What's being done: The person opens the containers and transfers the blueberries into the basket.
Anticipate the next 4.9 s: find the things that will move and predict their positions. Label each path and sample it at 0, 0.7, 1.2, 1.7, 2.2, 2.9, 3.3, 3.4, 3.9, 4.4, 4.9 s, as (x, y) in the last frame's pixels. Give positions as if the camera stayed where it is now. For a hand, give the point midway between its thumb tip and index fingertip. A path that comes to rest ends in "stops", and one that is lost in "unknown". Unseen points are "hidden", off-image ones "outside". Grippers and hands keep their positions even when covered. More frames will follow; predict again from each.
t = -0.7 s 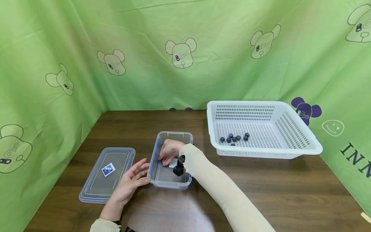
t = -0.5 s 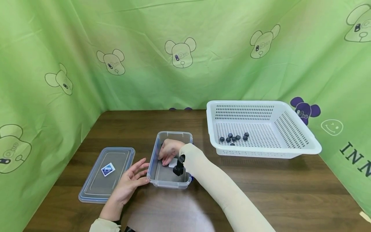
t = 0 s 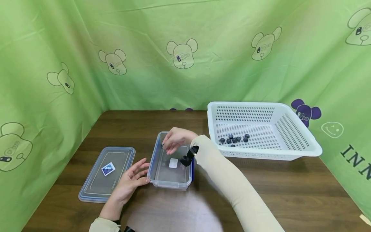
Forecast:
dark blueberry: (164, 147) (202, 124) (227, 123) (237, 131) (237, 137) hidden hidden hidden (239, 139) stops
right hand: (174, 147) (212, 125) (236, 125) (246, 132) (246, 136) (234, 123) (212, 122) (205, 125) (182, 140) (172, 148) (171, 153)

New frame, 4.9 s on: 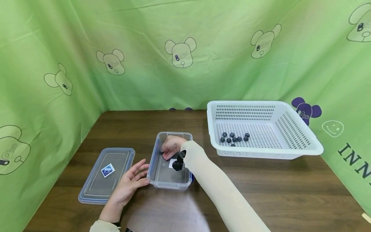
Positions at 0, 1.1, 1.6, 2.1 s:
dark blueberry: (162, 153) (179, 134) (205, 124) (232, 124)
right hand: (171, 153) (189, 135) (215, 126) (240, 125)

